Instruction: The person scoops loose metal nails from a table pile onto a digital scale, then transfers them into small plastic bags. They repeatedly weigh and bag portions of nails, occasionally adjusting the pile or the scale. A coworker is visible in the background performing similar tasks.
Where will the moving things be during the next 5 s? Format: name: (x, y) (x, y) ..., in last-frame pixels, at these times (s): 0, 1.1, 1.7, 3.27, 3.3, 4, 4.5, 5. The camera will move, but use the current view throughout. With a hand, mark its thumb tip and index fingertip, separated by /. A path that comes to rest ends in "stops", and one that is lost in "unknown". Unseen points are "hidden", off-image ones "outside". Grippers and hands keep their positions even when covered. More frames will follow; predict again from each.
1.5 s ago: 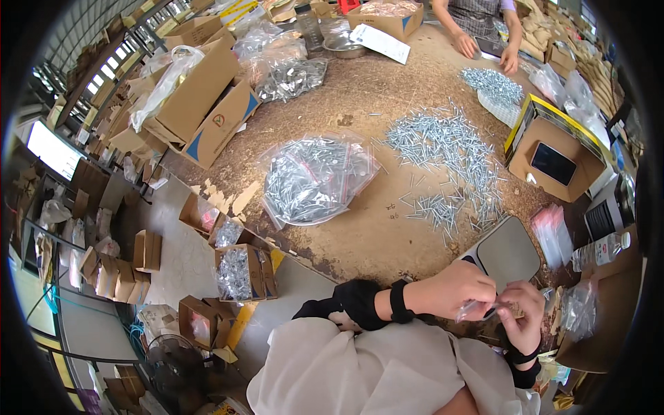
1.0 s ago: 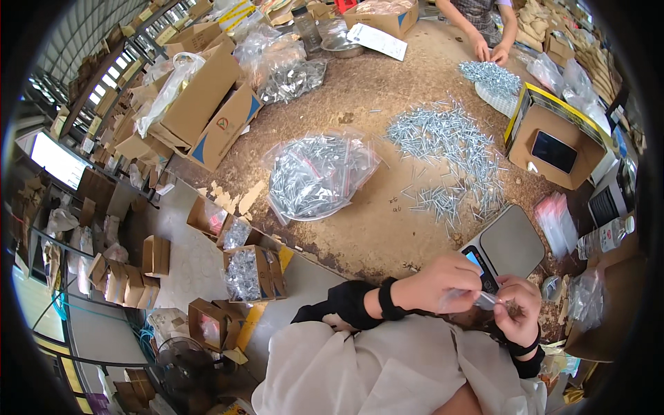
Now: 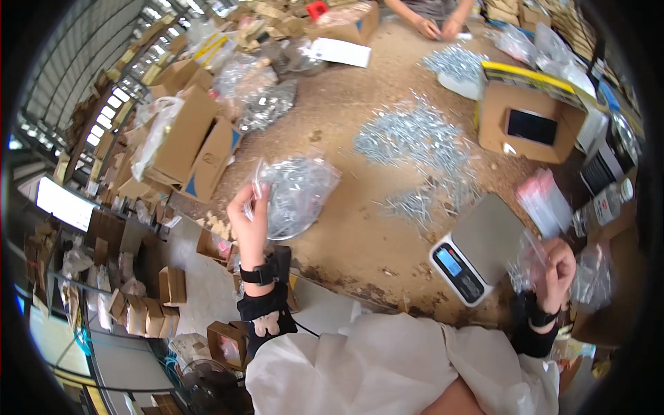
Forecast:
small zip bag of nails: (527, 264) (537, 278) (404, 313) hidden hidden (403, 253) stops
small zip bag of nails: hidden (511, 249) (511, 249) (491, 259) (491, 259) (496, 263) stops
crumpled empty clear zip bag: (255, 193) (321, 209) (390, 270) (460, 280) (460, 280) (461, 285) (472, 267) (476, 268)
left hand: (265, 186)/(266, 189) (338, 194)/(338, 184) (416, 272)/(424, 254) (478, 286)/(476, 287) (478, 286)/(476, 288) (484, 280)/(478, 281) (481, 271)/(485, 245) (477, 270)/(493, 250)
right hand: (549, 270)/(547, 270) (549, 253)/(545, 258) (440, 305)/(435, 303) (484, 277)/(495, 269) (484, 277)/(494, 271) (512, 283)/(513, 292) (507, 289)/(509, 269) (499, 278)/(503, 266)

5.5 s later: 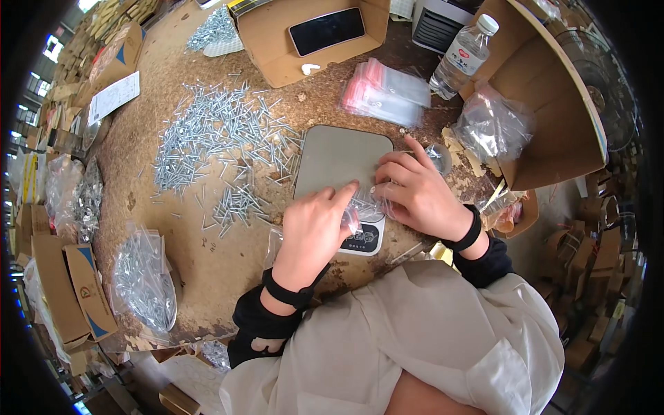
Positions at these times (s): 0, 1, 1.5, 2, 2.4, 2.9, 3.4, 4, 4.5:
small zip bag of nails: (368, 203) (349, 203) (349, 203) (341, 277) (329, 280) (331, 284) (327, 282) (325, 283) (313, 275)
crumpled empty clear zip bag: (351, 219) (229, 219) (222, 239) (324, 260) (311, 285) (320, 292) (318, 297) (313, 300) (292, 300)
left hand: (351, 213)/(354, 186) (241, 189)/(227, 171) (234, 209)/(226, 195) (356, 257)/(344, 223) (333, 271)/(323, 268) (334, 273)/(322, 270) (323, 276)/(316, 275) (321, 274)/(314, 276) (298, 275)/(295, 277)
right hand: (392, 206)/(382, 197) (308, 155)/(290, 89) (399, 199)/(415, 205) (373, 261)/(382, 259) (365, 262)/(375, 258) (340, 268)/(339, 265) (331, 271)/(331, 268) (326, 271)/(325, 268) (336, 264)/(345, 262)

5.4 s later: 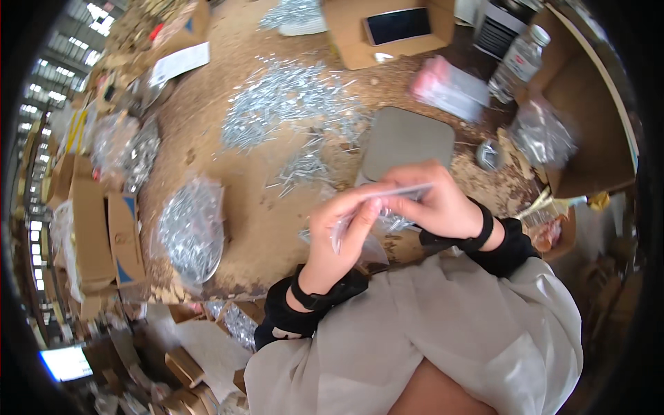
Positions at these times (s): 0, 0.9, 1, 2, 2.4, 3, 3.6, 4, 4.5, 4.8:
small zip bag of nails: (392, 211) (415, 158) (415, 158) (411, 189) (421, 193) (417, 162) (423, 165) (419, 162) (411, 168) (410, 165)
crumpled empty clear zip bag: (340, 230) (280, 249) (281, 250) (381, 202) (391, 210) (378, 183) (390, 197) (391, 193) (377, 180) (323, 185)
left hand: (369, 205)/(371, 185) (297, 215)/(295, 207) (299, 216)/(297, 207) (413, 194)/(409, 196) (420, 193)/(417, 201) (398, 173)/(381, 155) (409, 172)/(398, 173) (405, 173)/(396, 168) (383, 164)/(373, 165) (325, 149)/(324, 141)
right hand: (383, 203)/(378, 193) (451, 137)/(446, 105) (450, 137)/(444, 105) (415, 175)/(426, 164) (431, 192)/(433, 196) (452, 171)/(457, 166) (439, 185)/(434, 161) (436, 184)/(435, 157) (444, 180)/(447, 170) (431, 122)/(432, 102)

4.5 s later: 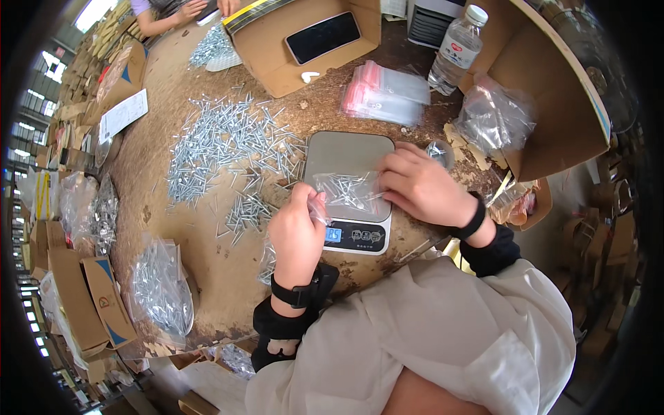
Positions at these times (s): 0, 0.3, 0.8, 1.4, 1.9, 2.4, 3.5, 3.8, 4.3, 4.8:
small zip bag of nails: (350, 192) (345, 193) (345, 193) (357, 214) (363, 255) (286, 277) (262, 280) (256, 281) stops
small zip bag of nails: hidden hidden hidden hidden hidden hidden (291, 268) (361, 167) (350, 167) (350, 167)
crumpled empty clear zip bag: (319, 211) (262, 233) (274, 257) (331, 245) (349, 281) (253, 308) (260, 302) (145, 268) (129, 292) (148, 276)
left hand: (321, 193)/(312, 196) (255, 197)/(254, 188) (292, 222)/(277, 210) (338, 225)/(327, 226) (358, 260)/(348, 261) (261, 284)/(262, 285) (270, 273)/(257, 250) (147, 259)/(136, 250) (131, 277)/(130, 280) (123, 275)/(131, 279)
right hand: (388, 196)/(389, 186) (353, 147)/(348, 128) (403, 181)/(384, 163) (386, 199)/(390, 193) (362, 257)/(364, 245) (338, 261)/(346, 257) (307, 257)/(301, 243) (372, 156)/(374, 159) (385, 123)/(376, 106) (375, 147)/(369, 132)

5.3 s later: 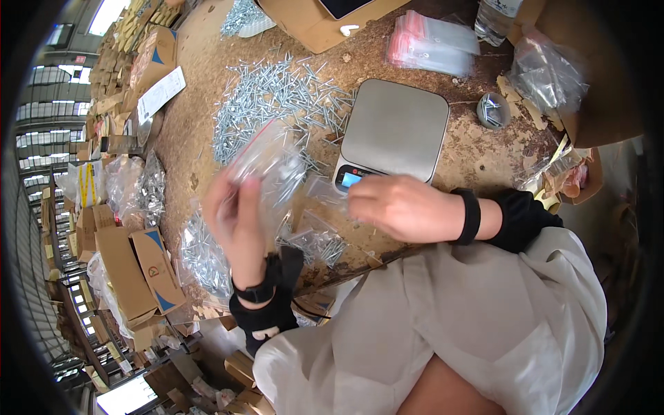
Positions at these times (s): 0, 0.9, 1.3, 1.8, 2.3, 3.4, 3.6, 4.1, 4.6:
small zip bag of nails: (330, 194) (350, 212) (350, 212) hidden hidden hidden hidden hidden hidden
small zip bag of nails: (270, 171) (397, 118) (397, 118) (405, 161) (399, 146) (407, 153) (411, 151) (414, 147) (416, 159)
crumpled empty clear zip bag: (229, 211) (313, 198) (328, 206) (402, 172) (416, 162) (376, 176) (388, 171) (368, 195) (386, 194)
left hand: (246, 178)/(243, 167) (333, 183)/(323, 170) (348, 197)/(340, 185) (399, 162)/(386, 152) (422, 163)/(412, 161) (388, 155)/(374, 140) (400, 159)/(383, 151) (398, 171)/(394, 163) (414, 177)/(397, 175)
right hand: (372, 216)/(363, 211) (463, 110)/(456, 101) (466, 111)/(449, 88) (412, 154)/(412, 142) (422, 146)/(434, 144) (441, 157)/(445, 149) (439, 156)/(431, 140) (432, 162)/(421, 134) (424, 169)/(422, 157)

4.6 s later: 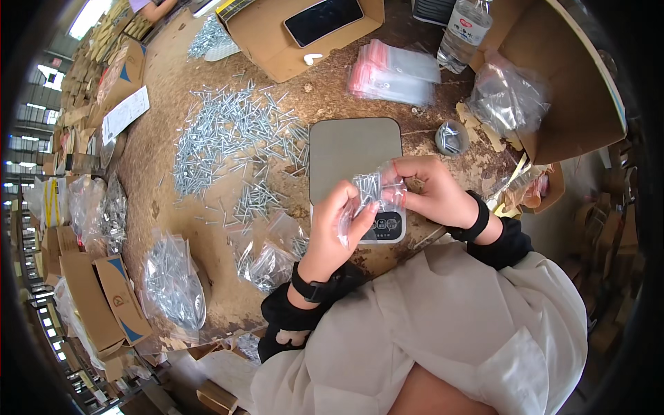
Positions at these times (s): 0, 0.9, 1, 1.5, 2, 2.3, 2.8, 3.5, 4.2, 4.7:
small zip bag of nails: (376, 191) (367, 182) (366, 186) (359, 190) (358, 189) (356, 218) (378, 218) (364, 272) (319, 285) (355, 294)
crumpled empty clear zip bag: (345, 223) (349, 218) (348, 217) (298, 224) (308, 214) (318, 115) (316, 127) stops
left hand: (374, 207)/(357, 206) (361, 199)/(337, 218) (360, 200)/(334, 219) (306, 198)/(287, 188) (328, 214)/(312, 168) (356, 110)/(314, 77) (370, 225)/(367, 211) (353, 276)/(345, 278) (296, 300)/(294, 298) (346, 290)/(338, 293)
right hand: (384, 199)/(382, 187) (399, 171)/(398, 163) (398, 179)/(397, 169) (348, 137)/(319, 104) (388, 175)/(385, 166) (376, 217)/(384, 206) (392, 216)/(402, 208) (359, 277)/(362, 275) (333, 276)/(332, 268) (354, 280)/(360, 285)

